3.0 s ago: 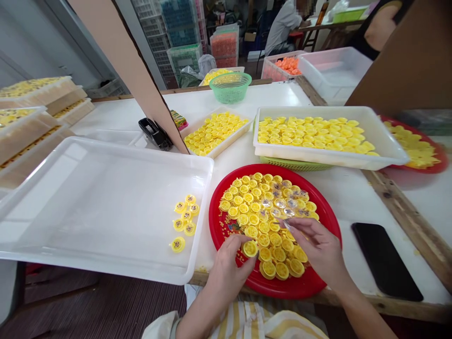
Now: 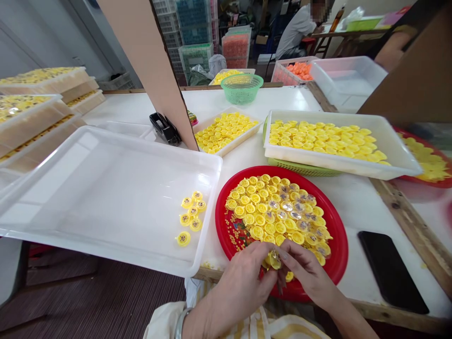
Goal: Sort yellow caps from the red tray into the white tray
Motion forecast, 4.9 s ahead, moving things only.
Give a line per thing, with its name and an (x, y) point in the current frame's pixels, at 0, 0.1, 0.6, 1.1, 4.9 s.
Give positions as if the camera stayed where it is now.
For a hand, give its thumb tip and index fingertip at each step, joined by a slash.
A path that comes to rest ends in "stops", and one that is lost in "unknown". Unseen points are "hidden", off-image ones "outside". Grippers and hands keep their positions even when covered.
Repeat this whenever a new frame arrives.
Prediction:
yellow cap: (273, 259) (273, 258) (275, 258) (258, 266) (196, 244)
left hand: (267, 272)/(282, 260) (265, 271)/(280, 258) (280, 270)/(278, 238) (259, 279)/(259, 253) (196, 226)/(203, 221)
right hand: (280, 252)/(282, 267) (278, 253)/(279, 267) (276, 257)/(279, 272) (269, 268)/(268, 260) unknown

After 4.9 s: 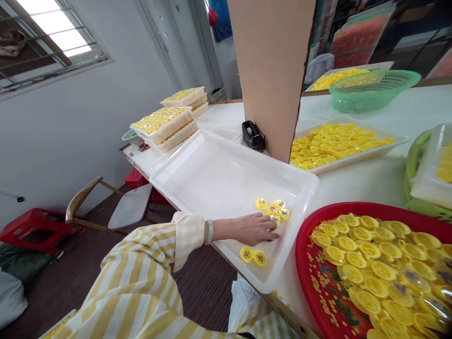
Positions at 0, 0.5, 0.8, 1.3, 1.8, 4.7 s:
left hand: (270, 240)/(278, 239) (268, 248)/(268, 239) (272, 246)/(270, 243) (282, 244)/(281, 243) (272, 232)/(268, 234) outside

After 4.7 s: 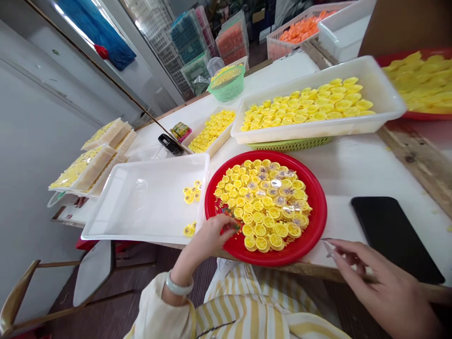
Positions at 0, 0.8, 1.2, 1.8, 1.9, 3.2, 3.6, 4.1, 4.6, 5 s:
yellow cap: (250, 242) (244, 244) (247, 231) (247, 212) (245, 210) (230, 224) (240, 232) (240, 238) (237, 235) (236, 234)
left hand: (236, 228)/(239, 226) (243, 251)/(242, 243) (246, 236)/(246, 224) (247, 218)/(244, 208) (247, 218)/(244, 208) (237, 226)/(237, 220) (243, 237)/(246, 227) (244, 245)/(248, 233) (242, 242)/(244, 232) (239, 242)/(242, 227)

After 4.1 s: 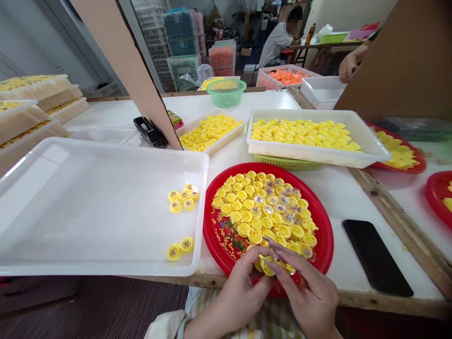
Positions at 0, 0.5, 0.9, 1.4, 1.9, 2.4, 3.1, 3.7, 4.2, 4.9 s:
yellow cap: (268, 266) (265, 261) (263, 260) (265, 263) (260, 262) (178, 225) (180, 229) stops
left hand: (274, 274)/(279, 259) (271, 270)/(273, 257) (268, 271)/(274, 251) (275, 272)/(275, 256) (268, 265)/(271, 252) (189, 231)/(185, 220) (203, 227)/(207, 220) (233, 239)/(236, 234) (234, 221)/(233, 214) (239, 231)/(238, 223)
right hand: (274, 262)/(272, 253) (274, 267)/(268, 251) (276, 272)/(286, 248) (276, 275)/(291, 250) (272, 273)/(274, 237) (301, 266)/(303, 241) (319, 269)/(310, 248) (312, 261)/(309, 252) (313, 259)/(317, 254) (320, 262)/(322, 257)

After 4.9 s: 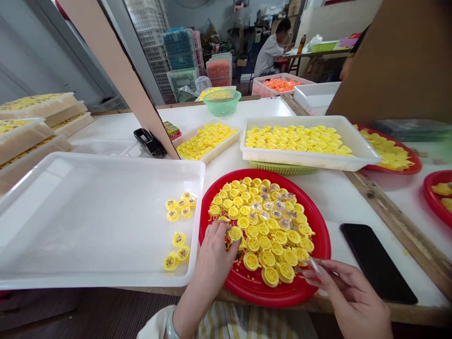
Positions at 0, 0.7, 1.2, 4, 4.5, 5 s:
yellow cap: (235, 234) (256, 224) (258, 226) (155, 247) (161, 248) (161, 248)
yellow cap: (251, 261) (251, 261) (251, 261) (251, 261) (251, 261) (238, 243)
clear printed lid: (310, 265) (320, 268) (319, 267) hidden hidden hidden
left hand: (235, 239)/(234, 230) (257, 230)/(259, 218) (259, 231)/(260, 219) (161, 240)/(161, 237) (218, 255)/(221, 237) (236, 250)/(237, 239)
right hand: (316, 269)/(319, 263) (325, 273)/(327, 267) (324, 273)/(326, 268) unknown

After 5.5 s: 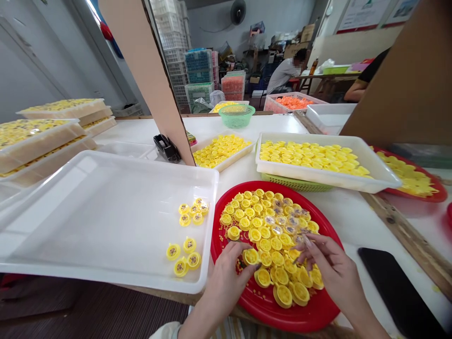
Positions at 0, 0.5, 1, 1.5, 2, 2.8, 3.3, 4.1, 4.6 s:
yellow cap: (251, 256) (269, 271) (276, 274) (273, 268) (274, 268) (267, 272) (274, 273) (170, 236) (176, 239)
clear printed lid: (302, 239) (293, 254) (284, 264) (281, 263) (277, 263) hidden hidden hidden hidden
left hand: (253, 263)/(252, 250) (278, 283)/(276, 267) (285, 286)/(280, 265) (276, 280)/(277, 260) (268, 274)/(274, 253) (260, 259)/(260, 240) (274, 277)/(268, 251) (176, 228)/(176, 228) (229, 258)/(233, 251)
right hand: (306, 242)/(302, 236) (299, 255)/(302, 256) (286, 260)/(287, 264) (286, 263)/(279, 257) (279, 267)/(277, 260) (278, 282)/(292, 260) (281, 283)/(296, 271) (291, 243)/(286, 230) (304, 247)/(299, 240)

